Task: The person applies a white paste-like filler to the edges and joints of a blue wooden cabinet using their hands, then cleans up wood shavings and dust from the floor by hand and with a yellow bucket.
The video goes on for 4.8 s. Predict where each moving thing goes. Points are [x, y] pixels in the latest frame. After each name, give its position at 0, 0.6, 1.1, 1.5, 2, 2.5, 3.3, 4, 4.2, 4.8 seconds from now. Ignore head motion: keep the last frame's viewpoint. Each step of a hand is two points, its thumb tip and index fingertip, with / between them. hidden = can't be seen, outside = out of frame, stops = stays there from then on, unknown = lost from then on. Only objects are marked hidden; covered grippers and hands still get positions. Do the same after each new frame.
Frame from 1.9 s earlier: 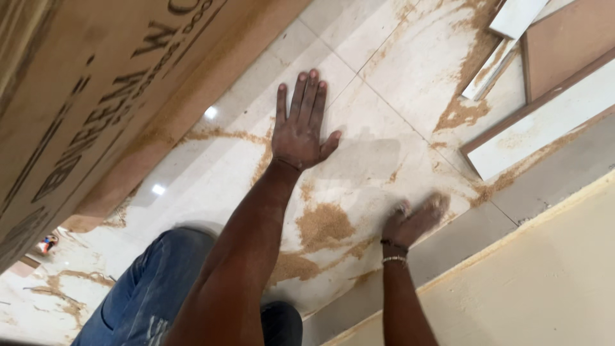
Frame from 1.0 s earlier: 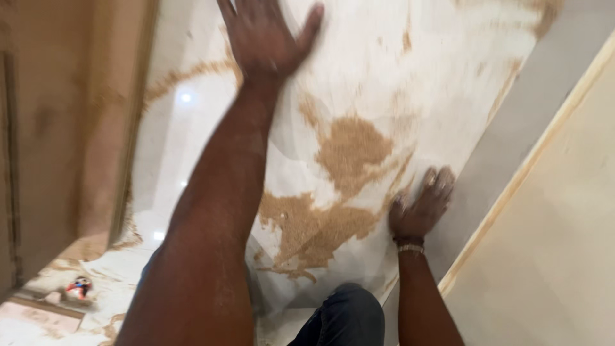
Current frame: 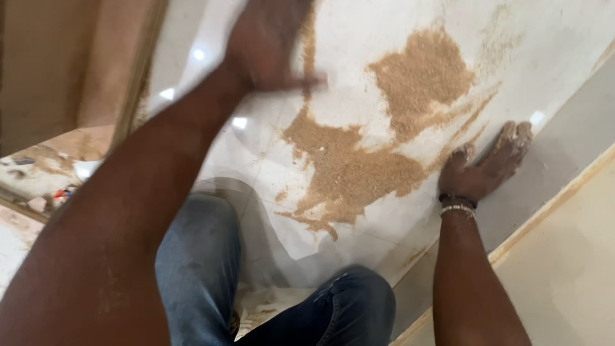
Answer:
pile of brown sawdust: [384, 139] [392, 132] [390, 123] [389, 122] [392, 113] [407, 116] [400, 93] [396, 105] [390, 93] [398, 94]
right hand: [465, 149]/[513, 134] [467, 147]/[513, 124] [460, 149]/[513, 139] [460, 152]/[512, 139] [461, 148]/[508, 125] [470, 146]/[515, 126] [398, 139]/[441, 132] [356, 158]/[415, 105] [361, 130]/[395, 97] [399, 122]/[441, 97]

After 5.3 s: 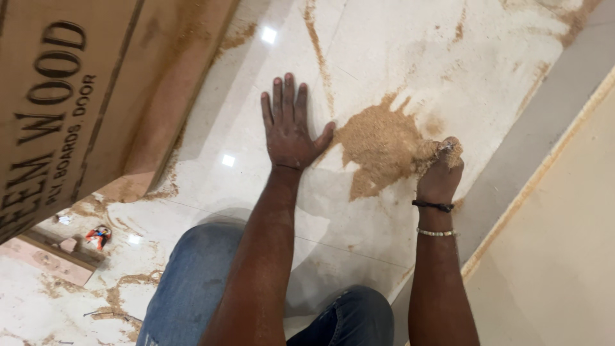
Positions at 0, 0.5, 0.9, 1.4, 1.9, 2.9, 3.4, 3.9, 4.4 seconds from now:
left hand: [330, 123]/[300, 84] [334, 127]/[303, 85] [337, 131]/[308, 87] [304, 230]/[288, 191] [338, 295]/[325, 258] [370, 238]/[355, 197] [372, 249]/[350, 213] [364, 252]/[342, 214] [378, 285]/[371, 241]
right hand: [445, 146]/[434, 143] [409, 153]/[402, 153] [413, 154]/[416, 160] [393, 140]/[404, 144] [400, 134]/[422, 140] [541, 104]/[525, 121] [503, 133]/[508, 155] [549, 153]/[533, 173] [435, 229]/[439, 234]

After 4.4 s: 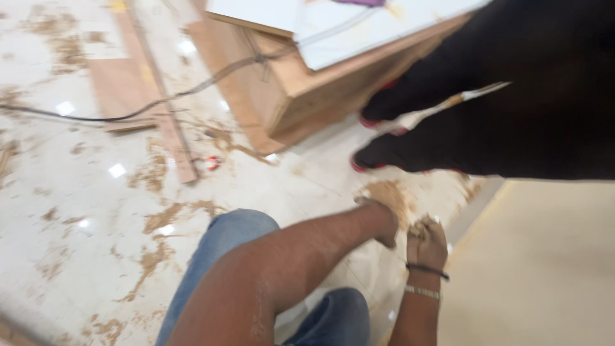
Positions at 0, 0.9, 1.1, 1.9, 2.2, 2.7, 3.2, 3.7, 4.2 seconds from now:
left hand: [391, 251]/[387, 235] [248, 325]/[223, 318] outside unknown
right hand: [425, 227]/[426, 231] [372, 176]/[377, 192] [355, 134]/[366, 156] unknown

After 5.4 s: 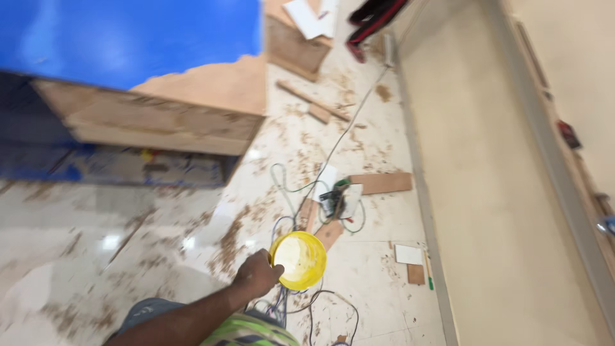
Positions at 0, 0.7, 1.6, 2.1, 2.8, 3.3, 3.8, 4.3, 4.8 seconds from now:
yellow plastic bucket: [298, 260] [339, 237] [353, 175] [382, 150] [392, 91] [393, 82] [437, 74] [436, 73] [437, 59]
left hand: [280, 269]/[268, 265] [321, 242]/[310, 242] [340, 184]/[327, 185] [369, 156]/[357, 158] [381, 99]/[372, 101] [385, 88]/[374, 90] [429, 82]/[420, 85] [430, 81]/[420, 82] [432, 69]/[424, 72]
right hand: [345, 305]/[337, 301] [373, 289]/[366, 283] [406, 250]/[400, 250] [411, 211]/[409, 208] [460, 179]/[437, 171] [447, 149]/[443, 149] [473, 128]/[471, 129] [467, 100]/[465, 100] [469, 61]/[462, 59]

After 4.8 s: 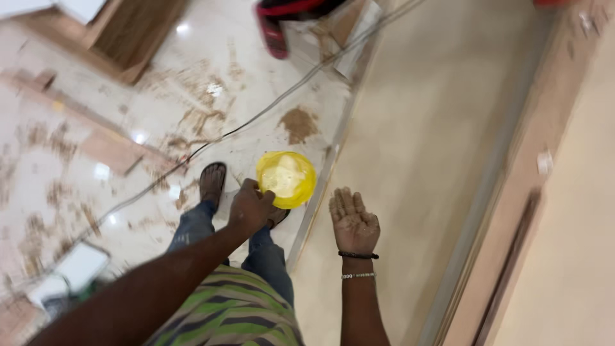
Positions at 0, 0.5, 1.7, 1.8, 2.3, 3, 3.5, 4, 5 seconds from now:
yellow plastic bucket: [286, 179] [286, 192] [260, 139] [262, 130] [266, 130] [283, 130] [277, 130] [272, 130] [282, 140]
left hand: [269, 195]/[255, 189] [277, 211]/[263, 209] [250, 147]/[243, 142] [251, 137]/[244, 130] [254, 130]/[245, 124] [275, 140]/[264, 134] [261, 125]/[271, 126] [256, 121]/[270, 119] [274, 132]/[279, 135]
right hand: [365, 213]/[355, 197] [365, 170]/[364, 170] [307, 104]/[304, 103] [314, 97]/[307, 95] [331, 92]/[330, 89] [305, 136]/[304, 128] [292, 136]/[290, 132] [287, 134]/[286, 128] [276, 148]/[275, 138]

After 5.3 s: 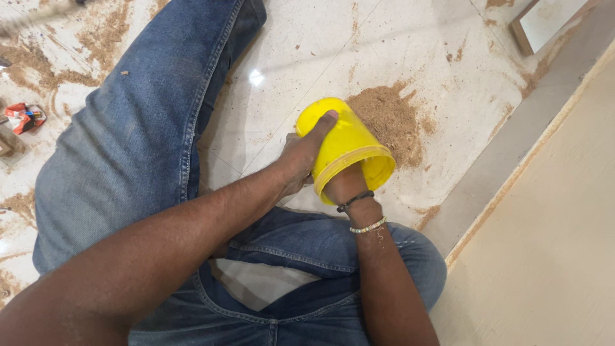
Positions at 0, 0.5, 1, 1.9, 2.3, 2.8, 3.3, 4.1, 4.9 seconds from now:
yellow plastic bucket: [345, 148] [346, 152] [342, 153] [325, 111] [319, 97] [323, 100] [322, 106] [326, 105] [332, 106]
pile of brown sawdust: [388, 121] [388, 121] [388, 121] [388, 121] [388, 121] [385, 139] [388, 129] [396, 125] [400, 127]
lump of white paste: hidden hidden hidden [363, 137] [409, 121] [405, 114] [410, 104] hidden hidden
left hand: [333, 114]/[340, 134] [336, 118]/[323, 138] [342, 125]/[309, 136] [303, 78]/[287, 111] [294, 64]/[277, 100] [294, 62]/[283, 99] [299, 70]/[282, 105] [303, 68]/[284, 102] [308, 67]/[292, 102]
right hand: [313, 164]/[317, 139] [314, 154]/[322, 134] [320, 152]/[324, 134] [385, 144]/[369, 130] [407, 137]/[410, 117] [399, 133]/[409, 119] [373, 132]/[403, 105] [399, 115]/[416, 98] [396, 149]/[411, 127]

